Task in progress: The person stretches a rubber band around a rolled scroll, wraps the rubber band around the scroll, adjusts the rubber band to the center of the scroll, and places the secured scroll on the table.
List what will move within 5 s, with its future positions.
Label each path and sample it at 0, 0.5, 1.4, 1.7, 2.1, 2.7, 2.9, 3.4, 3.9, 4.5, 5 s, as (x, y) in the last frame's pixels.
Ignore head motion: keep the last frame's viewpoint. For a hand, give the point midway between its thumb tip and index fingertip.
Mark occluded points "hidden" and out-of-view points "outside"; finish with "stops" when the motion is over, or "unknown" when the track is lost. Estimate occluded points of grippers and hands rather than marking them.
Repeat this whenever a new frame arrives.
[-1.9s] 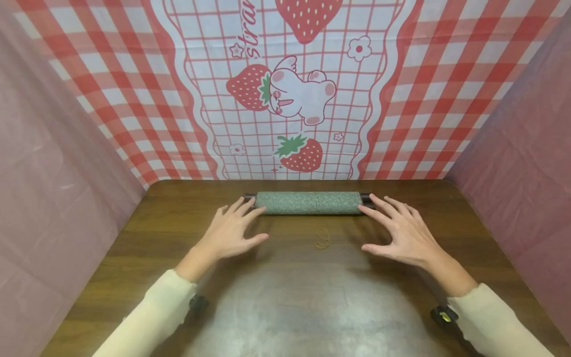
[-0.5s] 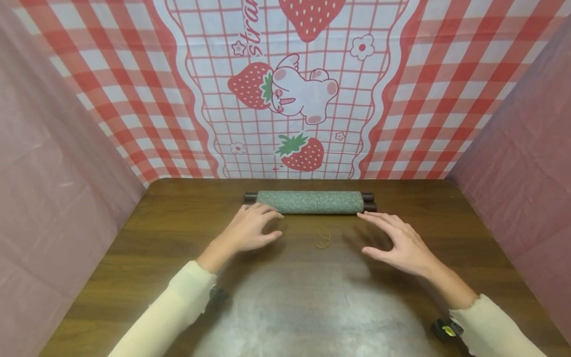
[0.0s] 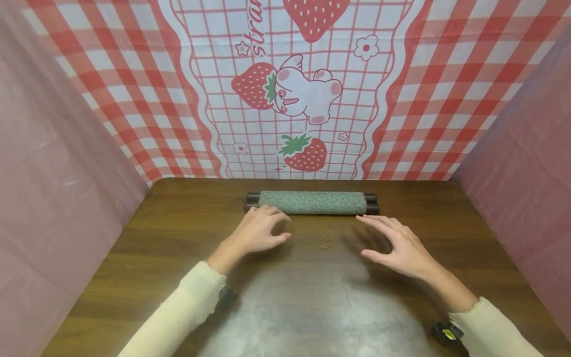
left hand: (295, 227) (300, 227) (310, 227) (315, 230) (317, 230) (325, 227) (327, 227) (327, 228) (325, 229) (326, 230) (330, 228)
right hand: (363, 234) (362, 236) (360, 240) (358, 243) stops

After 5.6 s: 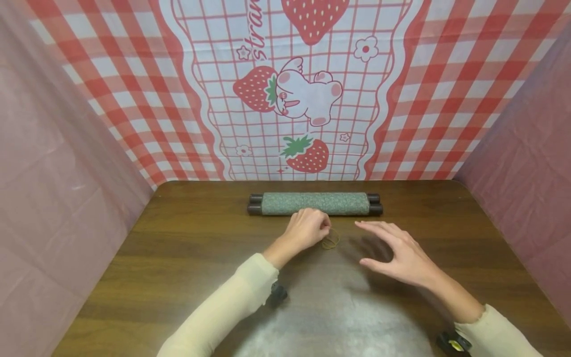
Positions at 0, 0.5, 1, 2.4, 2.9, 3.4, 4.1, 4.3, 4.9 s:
yellow rubber band: (331, 240) (332, 236) (327, 234) (313, 227) (309, 224) (306, 220) stops
left hand: (334, 225) (332, 222) (330, 223) (312, 219) (309, 216) stops
right hand: (363, 242) (364, 239) (365, 237) (362, 234) (361, 234) (362, 232) stops

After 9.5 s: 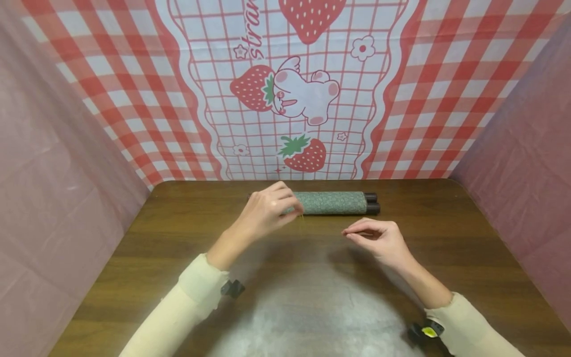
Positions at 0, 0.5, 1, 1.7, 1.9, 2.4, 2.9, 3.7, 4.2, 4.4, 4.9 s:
yellow rubber band: (303, 221) (306, 221) (311, 224) (316, 227) (318, 227) (321, 230) (322, 232) (324, 233) (325, 236) stops
left hand: (307, 212) (310, 213) (313, 215) (320, 218) (322, 219) (324, 220) (327, 222) (329, 221) (330, 223) stops
right hand: (352, 233) (348, 235) (344, 233) (337, 234) (335, 233) (330, 234) (328, 234) (324, 238) (320, 241) (318, 243) (318, 247)

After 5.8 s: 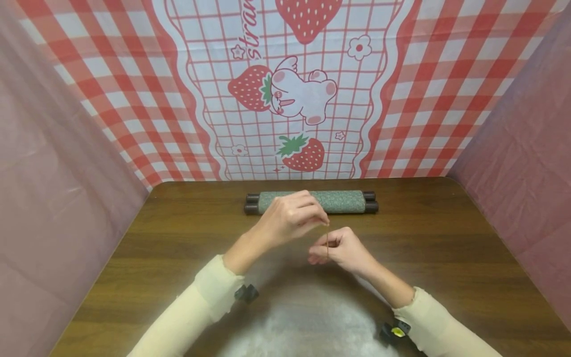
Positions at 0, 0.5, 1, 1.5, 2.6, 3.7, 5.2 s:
yellow rubber band: (327, 241) (324, 240) (320, 240) (321, 245) (323, 246) (333, 255) (346, 246)
left hand: (331, 221) (325, 215) (316, 215) (318, 221) (323, 220) (315, 221) (303, 230)
right hand: (316, 251) (315, 258) (318, 260) (315, 263) (317, 263) (322, 261) (332, 246)

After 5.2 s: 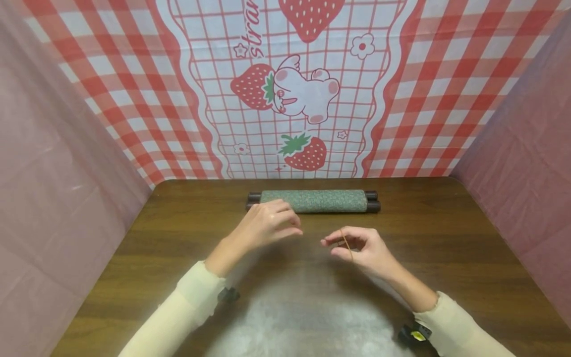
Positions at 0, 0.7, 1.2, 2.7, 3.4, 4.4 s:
yellow rubber band: (347, 245) (349, 242) (352, 239) (359, 234) (366, 233) (368, 236)
right hand: (333, 245) (337, 239) (339, 238) (347, 233) (353, 233) (356, 234)

